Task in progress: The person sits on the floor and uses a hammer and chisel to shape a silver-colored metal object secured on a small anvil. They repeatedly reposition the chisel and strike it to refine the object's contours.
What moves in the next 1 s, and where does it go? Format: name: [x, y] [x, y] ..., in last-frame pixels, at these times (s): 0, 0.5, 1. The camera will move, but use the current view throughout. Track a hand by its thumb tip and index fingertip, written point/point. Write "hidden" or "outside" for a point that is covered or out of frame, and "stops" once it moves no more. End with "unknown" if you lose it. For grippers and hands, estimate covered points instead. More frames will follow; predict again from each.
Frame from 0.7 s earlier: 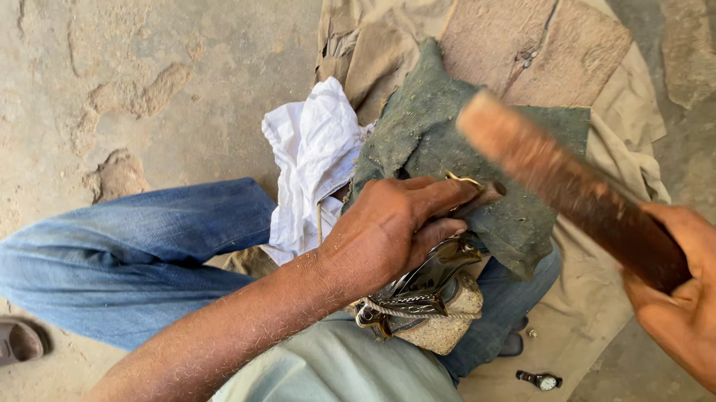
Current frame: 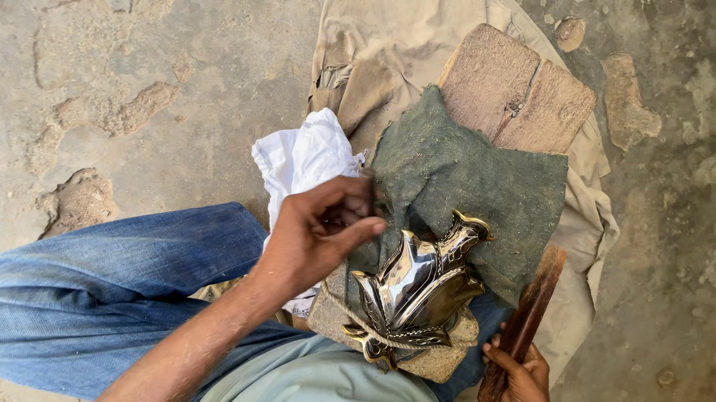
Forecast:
dark wooden mallet stick: [522, 324] [641, 290] [651, 161]
small metal chisel: [368, 192] [463, 198] [463, 197]
left hand: [381, 228]/[377, 199] [456, 227]/[468, 181] [456, 229]/[466, 177]
right hand: [489, 348]/[503, 328] [604, 277]/[628, 264] [636, 259]/[646, 227]

